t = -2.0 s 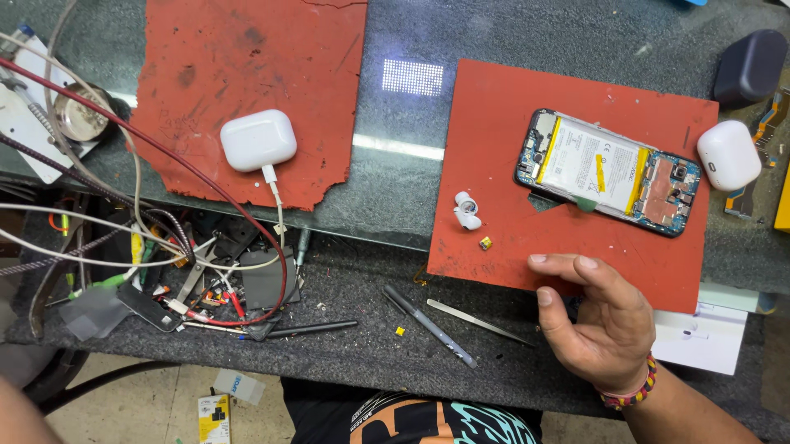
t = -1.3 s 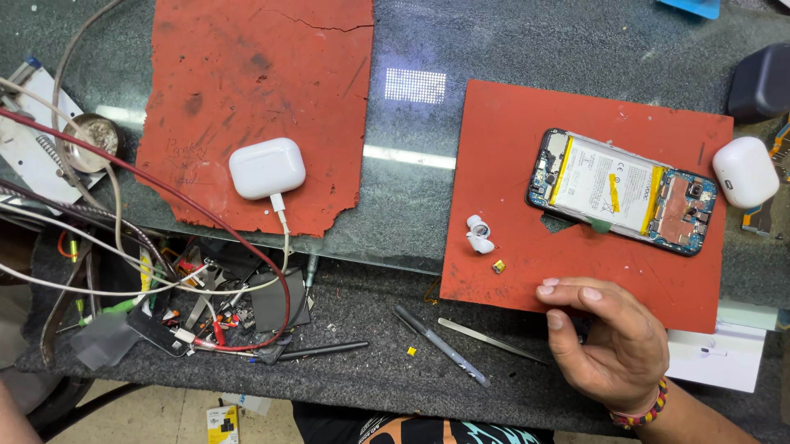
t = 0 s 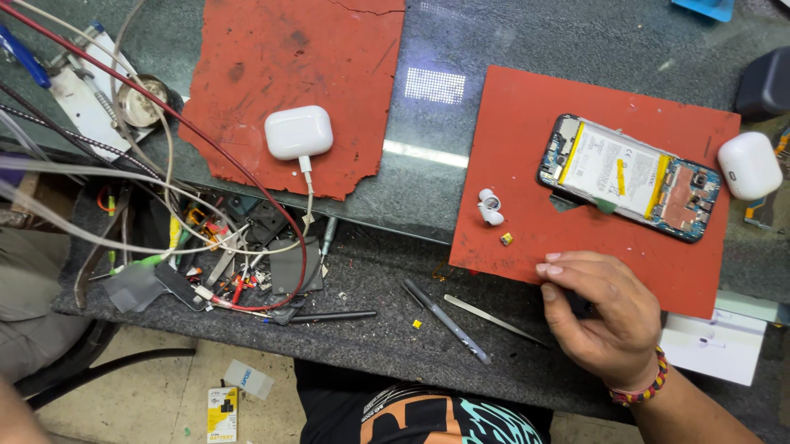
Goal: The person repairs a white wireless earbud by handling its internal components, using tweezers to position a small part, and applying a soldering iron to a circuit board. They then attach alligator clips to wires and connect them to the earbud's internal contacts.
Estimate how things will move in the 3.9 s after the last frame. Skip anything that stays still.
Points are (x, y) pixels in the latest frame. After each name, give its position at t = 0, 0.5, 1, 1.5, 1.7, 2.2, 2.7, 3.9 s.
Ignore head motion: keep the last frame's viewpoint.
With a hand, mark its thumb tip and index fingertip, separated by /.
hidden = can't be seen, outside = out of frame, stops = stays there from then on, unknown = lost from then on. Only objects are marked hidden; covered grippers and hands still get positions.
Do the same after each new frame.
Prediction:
small yellow earbud battery: (506, 238) (506, 238) (506, 238) (513, 246) (504, 259) (482, 293) (480, 295) (486, 296)
white lead with red alligator clip: (111, 174) (155, 343) (273, 208) (277, 188) (279, 197) (278, 206) (280, 210) (284, 218)
white lead with black alligator clip: (99, 239) (154, 361) (264, 227) (262, 199) (264, 204) (263, 206) (271, 211) (271, 219)
left hand: (159, 268)/(158, 238) (264, 373)/(285, 342) (435, 248)/(452, 238) (445, 244)/(465, 222) (465, 271)/(483, 251) (465, 295)/(477, 293) (464, 301)/(478, 285) (471, 301)/(481, 288)
right hand: (547, 280)/(555, 268) (536, 290)/(541, 280) (505, 268)/(527, 235) (503, 257)/(525, 237) (483, 287)/(515, 274) (471, 312)/(511, 284) (474, 314)/(488, 292) (478, 308)/(495, 297)

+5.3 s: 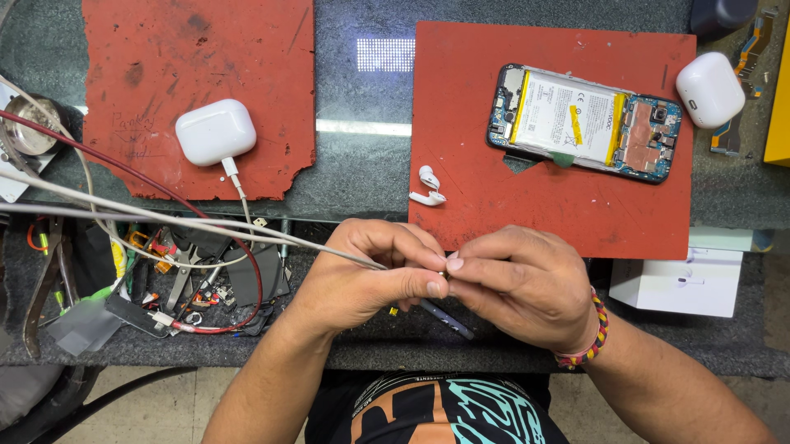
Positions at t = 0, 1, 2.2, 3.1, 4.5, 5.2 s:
small yellow earbud battery: hidden (414, 253) (434, 223) (446, 209) hidden (457, 264)
white lead with red alligator clip: (222, 223) (216, 217) (235, 211) (239, 219) (251, 255) (250, 241)
white lead with black alligator clip: (204, 228) (204, 234) (210, 252) (201, 236) (217, 240) (199, 226)
left hand: (437, 280)/(440, 269) (403, 258)/(415, 241) (409, 283)/(427, 208) (398, 281)/(439, 206) (445, 277)/(460, 256) (442, 264)/(459, 249)
right hand: (446, 289)/(457, 268) (424, 325)/(445, 313) (405, 332)/(413, 306) (468, 294)/(459, 287) (475, 265)/(479, 250) (466, 269)/(475, 258)

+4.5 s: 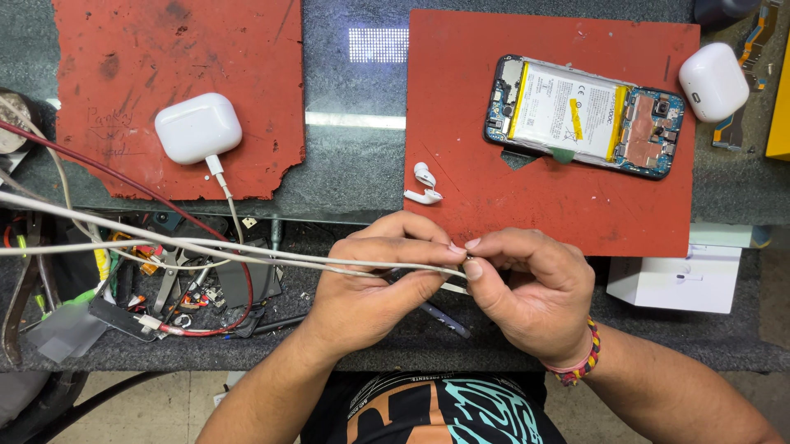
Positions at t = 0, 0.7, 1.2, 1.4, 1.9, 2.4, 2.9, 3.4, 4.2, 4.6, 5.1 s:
small yellow earbud battery: hidden (455, 263) (450, 263) (449, 260) (452, 262) (448, 258) (439, 259) (441, 266) (442, 267) (432, 254) (421, 237)
white lead with red alligator clip: (241, 257) (239, 242) (243, 266) (244, 262) (244, 252) (249, 255) (264, 233) (280, 188) (286, 101) (230, 174) (225, 183)
white lead with black alligator clip: (204, 242) (183, 228) (225, 242) (232, 240) (268, 246) (274, 249) (209, 247) (207, 240) (210, 247) (210, 241) (206, 220)
left hand: (442, 276)/(457, 255) (439, 263)/(456, 247) (441, 278)/(450, 257) (441, 274)/(449, 255) (442, 275)/(451, 254) (438, 267)/(445, 252) (434, 266)/(436, 250) (435, 275)/(448, 261) (432, 274)/(440, 260) (433, 269)/(442, 256) (411, 240)/(406, 194)
right hand: (473, 263)/(477, 247) (464, 268)/(473, 256) (458, 278)/(463, 267) (458, 275)/(461, 263) (462, 272)/(466, 260) (440, 323)/(455, 285) (464, 331)/(468, 306) (487, 274)/(497, 264) (467, 267)/(468, 247) (460, 272)/(462, 253) (455, 263)/(460, 247)

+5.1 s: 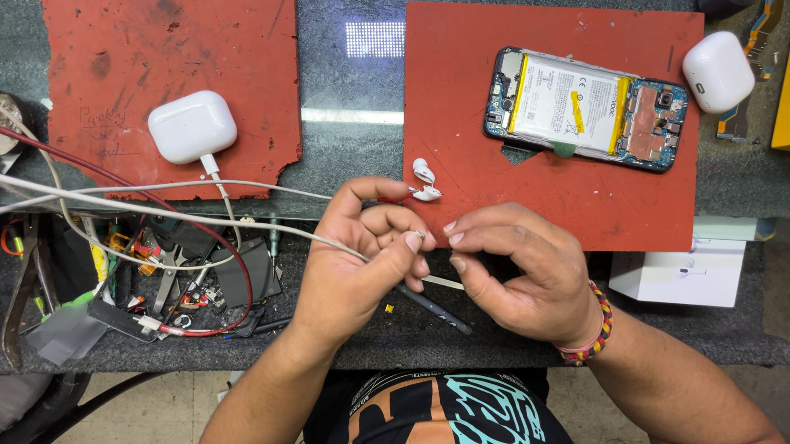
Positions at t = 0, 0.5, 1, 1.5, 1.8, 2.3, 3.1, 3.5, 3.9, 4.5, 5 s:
small yellow earbud battery: (421, 234) (441, 289) (434, 306) (434, 282) (429, 258) (436, 253) (442, 257) (450, 252) (455, 248) stops
white lead with red alligator clip: (222, 183) (255, 143) (258, 180) (258, 186) (259, 173) (257, 172) (257, 175) (260, 181) (259, 180) (260, 188) (259, 196)
white lead with black alligator clip: (204, 221) (211, 259) (214, 264) (215, 259) (215, 259) (214, 257) (214, 251) (217, 258) (216, 273) (219, 239) (222, 299)
left hand: (411, 237)/(406, 190) (429, 283)/(447, 244) (418, 302)/(444, 254) (422, 283)/(429, 271) (420, 267)/(428, 236) (431, 267)/(432, 243) (440, 275)/(437, 251) (422, 269)/(425, 219) (373, 272)/(388, 227) (264, 250)/(398, 260) (426, 279)/(436, 272)
right hand: (456, 260)/(461, 244) (456, 267)/(457, 243) (469, 289)/(464, 276) (458, 281)/(453, 247) (466, 261)/(462, 215) (452, 261)/(454, 210) (447, 265)/(448, 217) (452, 259)/(452, 216) stops

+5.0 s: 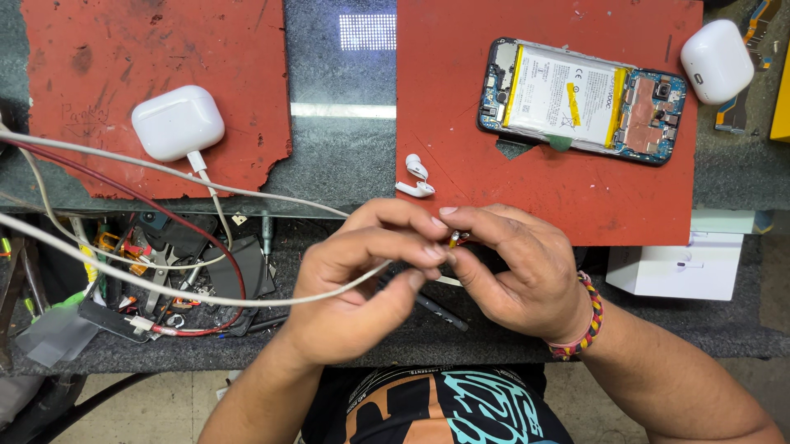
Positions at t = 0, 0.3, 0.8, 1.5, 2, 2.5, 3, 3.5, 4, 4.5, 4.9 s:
small yellow earbud battery: (453, 239) (451, 243) (446, 253) (442, 256) (442, 250) (440, 252) (440, 250) (441, 242) (443, 239) stops
white lead with black alligator clip: (210, 300) (210, 300) (211, 309) (214, 313) (214, 311) (215, 312) (213, 311) (212, 303) (214, 301) (215, 338) (214, 346)
left hand: (420, 276)/(430, 269) (442, 275)/(438, 228) (446, 276)/(445, 240) (448, 279)/(444, 249) (445, 271)/(445, 240) (447, 273)/(446, 243) (446, 270)/(449, 238) (439, 267)/(440, 232) (414, 263)/(402, 249) (425, 265)/(422, 237) (416, 266)/(412, 228)
right hand: (447, 251)/(450, 212) (447, 252)/(448, 210) (442, 257)/(442, 212) (442, 261)/(444, 226) (444, 259)/(457, 221) (446, 259)/(455, 231) (444, 259)/(466, 243) (439, 260)/(472, 236) (444, 255)/(477, 242) (442, 259)/(472, 246) (444, 257)/(480, 241)

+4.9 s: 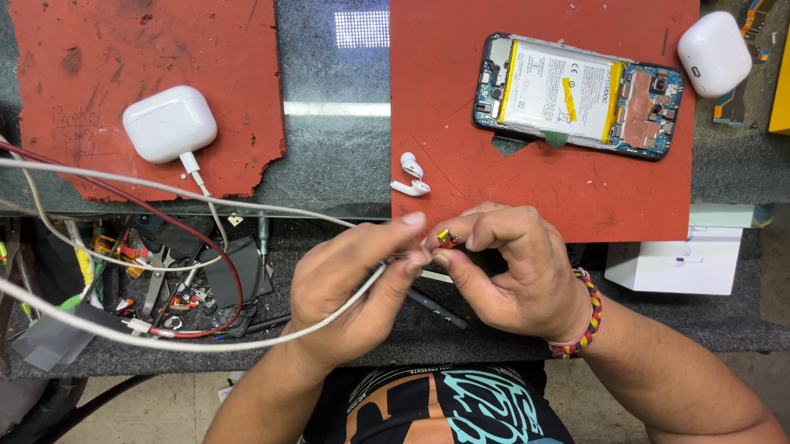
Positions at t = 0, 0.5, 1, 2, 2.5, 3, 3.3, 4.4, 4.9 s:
white lead with black alligator clip: (210, 348) (209, 349) (208, 373) (210, 374) (217, 411) (224, 418) (223, 421) (217, 331) (219, 342)
left hand: (413, 264)/(408, 227) (392, 253)/(374, 242) (403, 263)/(374, 255) (386, 265)/(366, 242) (410, 286)/(422, 258) (413, 302)/(439, 271) (403, 284)/(435, 258) (404, 259)/(396, 230) (393, 246)/(392, 205)

